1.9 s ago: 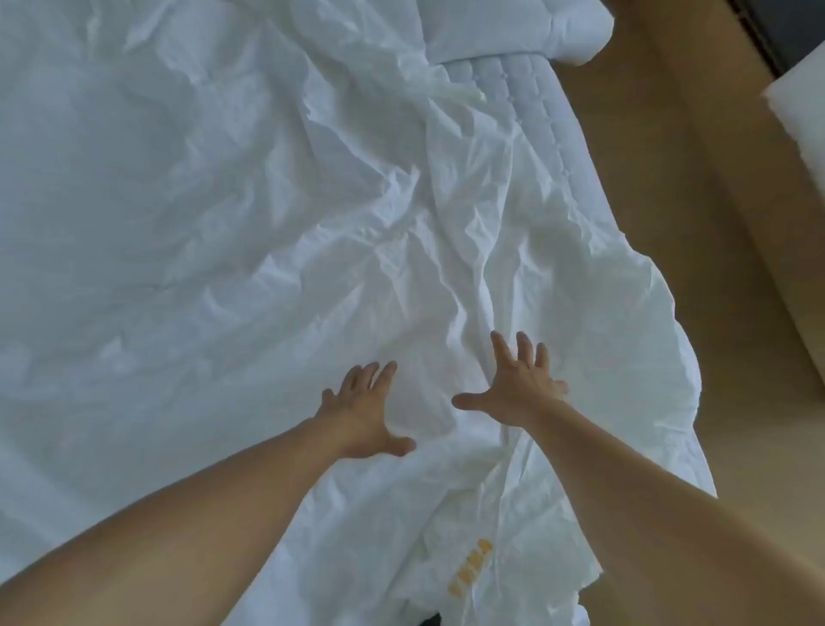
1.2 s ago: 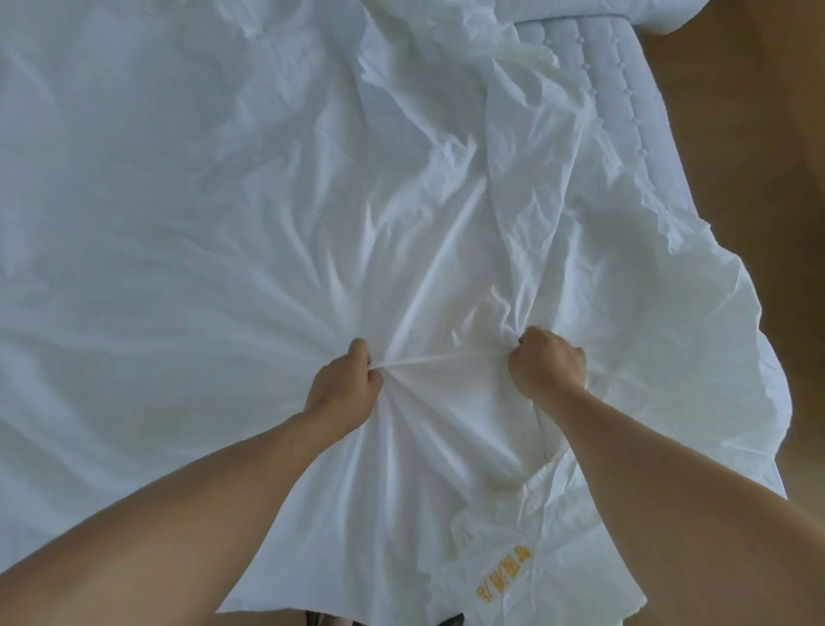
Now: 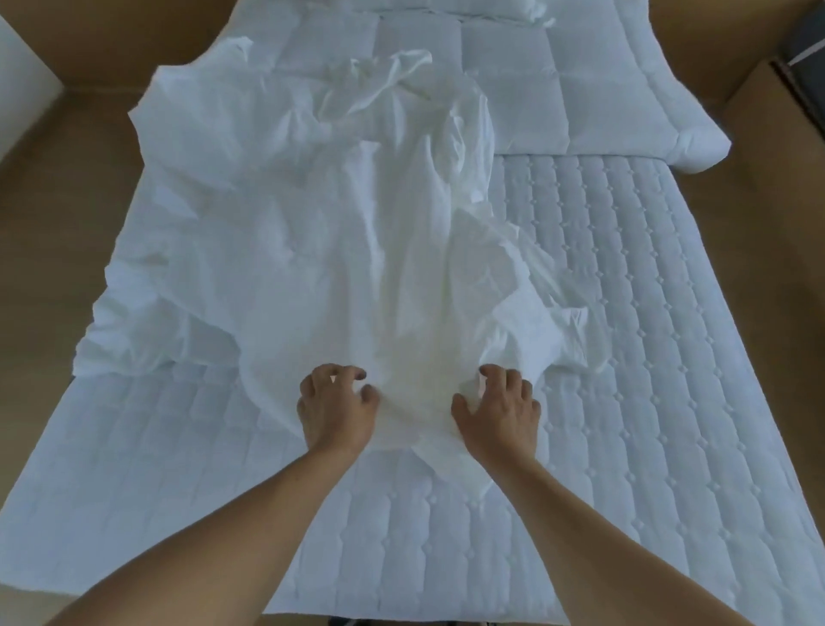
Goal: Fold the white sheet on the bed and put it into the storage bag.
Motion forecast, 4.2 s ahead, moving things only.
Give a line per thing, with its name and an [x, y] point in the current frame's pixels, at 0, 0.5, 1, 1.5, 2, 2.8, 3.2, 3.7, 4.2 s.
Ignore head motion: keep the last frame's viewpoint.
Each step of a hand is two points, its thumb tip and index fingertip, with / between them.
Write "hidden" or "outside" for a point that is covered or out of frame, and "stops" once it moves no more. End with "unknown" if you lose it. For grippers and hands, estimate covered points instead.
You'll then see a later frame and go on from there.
white bed sheet: [355, 258] [374, 290] [392, 261] [386, 300] [388, 314] [367, 278] [353, 284] [390, 255] [403, 387]
left hand: [369, 385]/[358, 372] [335, 340]/[259, 392] [371, 308]/[378, 308] [415, 424]/[421, 432] [454, 422]/[404, 358] [329, 335]/[258, 366] [290, 332]/[289, 347] [372, 216]/[361, 224] [422, 513]/[423, 530]
right hand: [460, 393]/[481, 368] [451, 380]/[483, 314] [470, 302]/[473, 325] [471, 472]/[475, 442] [453, 394]/[491, 331] [429, 294]/[479, 243] [441, 287]/[449, 286] [419, 216]/[426, 214] [486, 513]/[496, 565]

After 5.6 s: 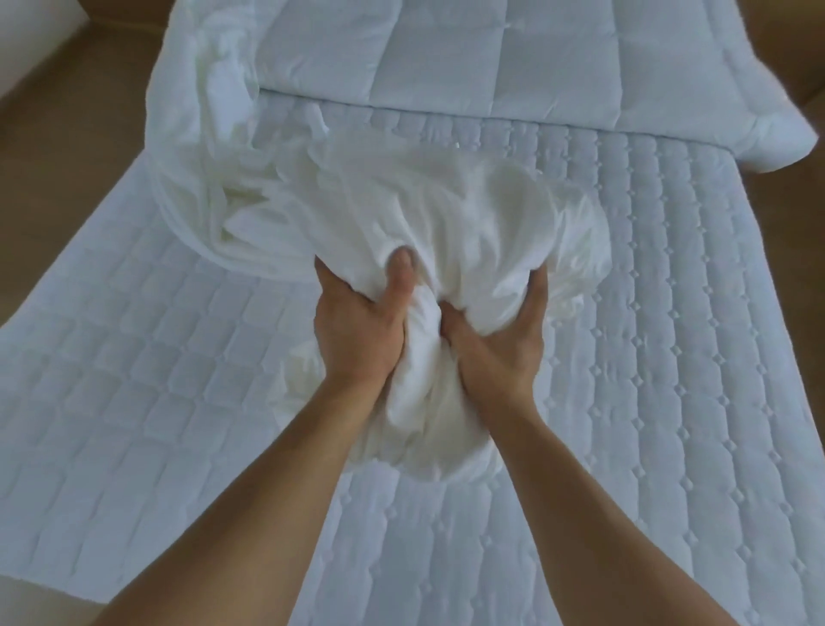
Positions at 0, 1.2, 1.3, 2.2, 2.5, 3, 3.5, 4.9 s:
white bed sheet: [419, 271] [400, 285] [397, 282] [388, 257] [399, 225] [434, 297] [420, 453] [415, 415]
left hand: [407, 252]/[347, 236] [394, 329]/[382, 321] [378, 299]/[359, 274] [337, 241]/[333, 255] [385, 206]/[380, 210] [426, 279]/[386, 246] [405, 526]/[382, 523] [412, 422]/[346, 377]
right hand: [437, 305]/[534, 253] [410, 314]/[448, 291] [409, 296]/[452, 242] [455, 243]/[467, 247] [437, 204]/[437, 201] [448, 288]/[472, 297] [470, 498]/[541, 506] [437, 454]/[504, 384]

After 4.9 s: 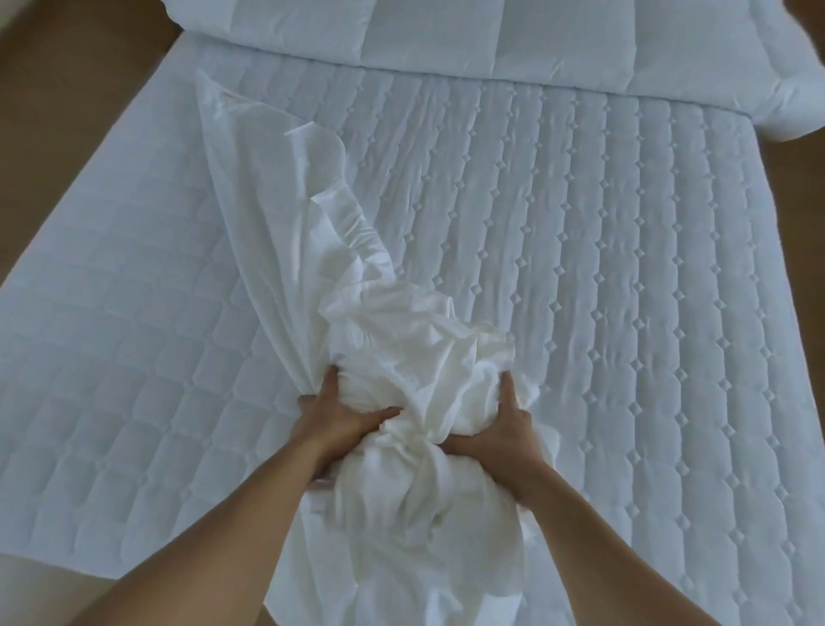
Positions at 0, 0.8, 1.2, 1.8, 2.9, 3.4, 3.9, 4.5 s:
white bed sheet: [406, 400] [394, 345] [393, 353] [395, 367] [316, 276] [303, 266] [419, 465] [433, 482]
left hand: [403, 408]/[336, 360] [353, 339]/[347, 341] [432, 341]/[414, 309] [398, 351]/[379, 333] [272, 222]/[259, 221] [227, 65]/[197, 109] [417, 467]/[392, 433] [388, 438]/[394, 441]
right hand: [427, 441]/[499, 367] [411, 402]/[460, 331] [415, 403]/[478, 319] [430, 365]/[456, 337] [311, 231]/[334, 200] [305, 124]/[309, 125] [494, 422]/[508, 471] [436, 418]/[469, 359]

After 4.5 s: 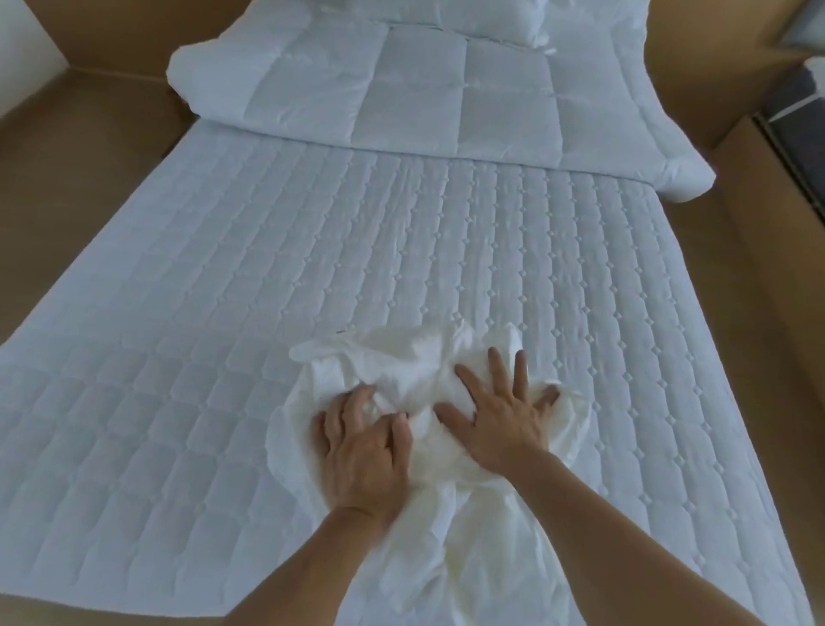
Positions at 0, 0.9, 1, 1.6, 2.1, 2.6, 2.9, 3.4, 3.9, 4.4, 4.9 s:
white bed sheet: [438, 458] [441, 296] [438, 310] [439, 381] [434, 388] [424, 393] [424, 397] [393, 407] outside hidden hidden
left hand: [402, 418]/[403, 429] [425, 299]/[368, 259] [426, 326]/[370, 296] [462, 333]/[478, 292] [431, 327]/[401, 326] [430, 340]/[400, 327] [422, 374]/[404, 329] [381, 400]/[361, 340] outside unknown
right hand: [438, 403]/[458, 362] [459, 302]/[500, 241] [456, 328]/[494, 272] [458, 377]/[488, 346] [447, 371]/[486, 346] [439, 374]/[488, 345] [437, 395]/[485, 350] [395, 401]/[432, 330] outside unknown

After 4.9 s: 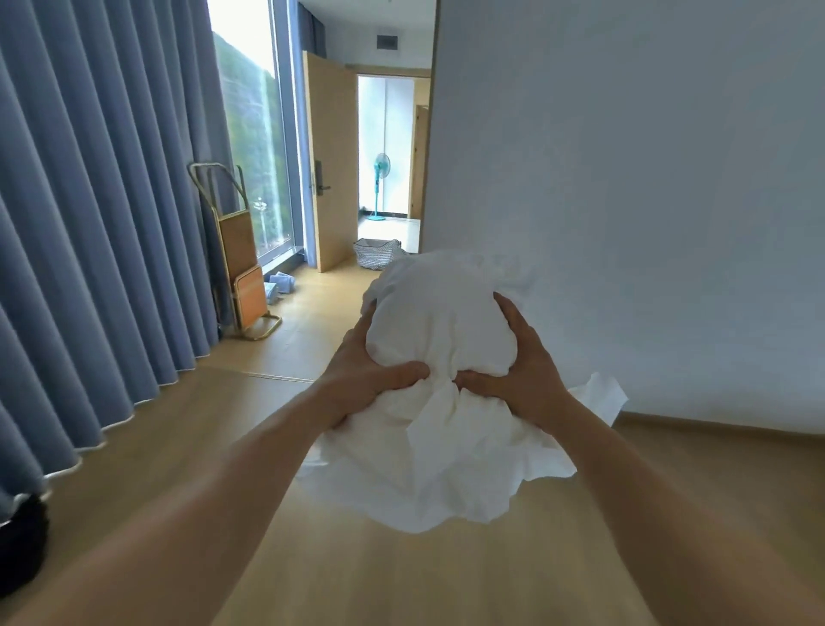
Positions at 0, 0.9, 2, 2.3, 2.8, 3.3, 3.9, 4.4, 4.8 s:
white bed sheet: [441, 385] [290, 239] [297, 193] [307, 191] [317, 179] [323, 171] [350, 169] [358, 167] [371, 167]
left hand: [428, 371]/[390, 296] [282, 226]/[259, 196] [292, 185]/[278, 168] [302, 184]/[295, 170] [313, 173]/[306, 160] [320, 167]/[316, 154] [347, 166]/[342, 155] [356, 164]/[353, 156] [369, 164]/[365, 156]
right hand: [459, 379]/[493, 291] [294, 227]/[319, 192] [299, 183]/[316, 168] [308, 182]/[325, 169] [319, 172]/[332, 162] [324, 166]/[338, 155] [351, 166]/[360, 155] [359, 164]/[368, 155] [372, 164]/[380, 155]

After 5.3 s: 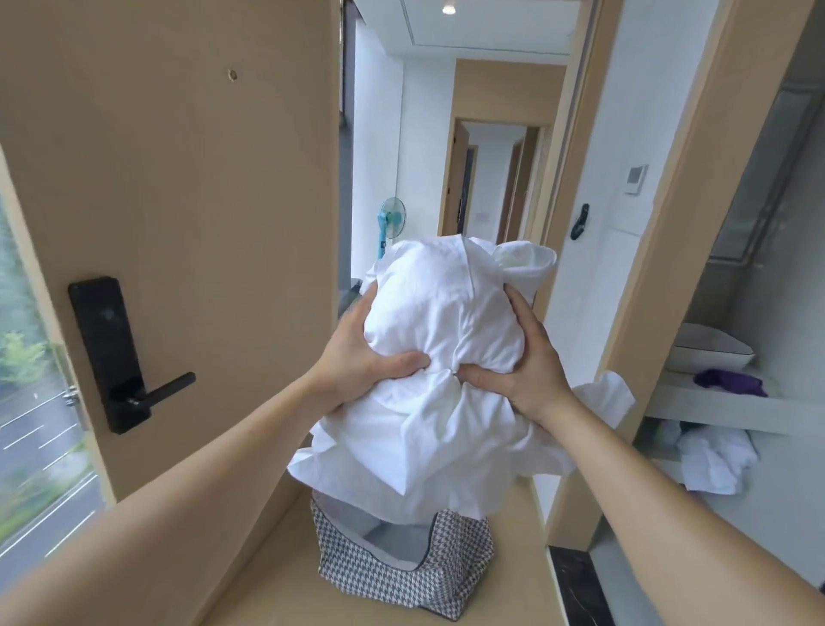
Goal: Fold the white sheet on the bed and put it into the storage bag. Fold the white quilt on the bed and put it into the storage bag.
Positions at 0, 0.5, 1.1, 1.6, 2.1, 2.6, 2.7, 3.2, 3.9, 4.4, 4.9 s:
white bed sheet: [441, 374] [425, 324] [400, 368] [388, 443] [412, 497] [411, 530] [407, 528] [409, 549] [422, 535] stops
left hand: [431, 358]/[391, 282] [422, 312]/[402, 276] [394, 366]/[389, 349] [383, 438]/[373, 428] [405, 497]/[398, 487] [387, 530]/[387, 527] [386, 531]/[386, 528] [371, 560]/[373, 557] [393, 486]/[393, 477] [441, 391]/[450, 382] [678, 523]/[724, 492]
right hand: [457, 370]/[503, 279] [434, 317]/[464, 279] [404, 361]/[421, 344] [391, 440]/[409, 430] [418, 497]/[428, 480] [423, 534]/[432, 520] [422, 534]/[430, 523] [434, 559]/[440, 549] [429, 494]/[440, 487] [479, 416]/[500, 416] [731, 600]/outside

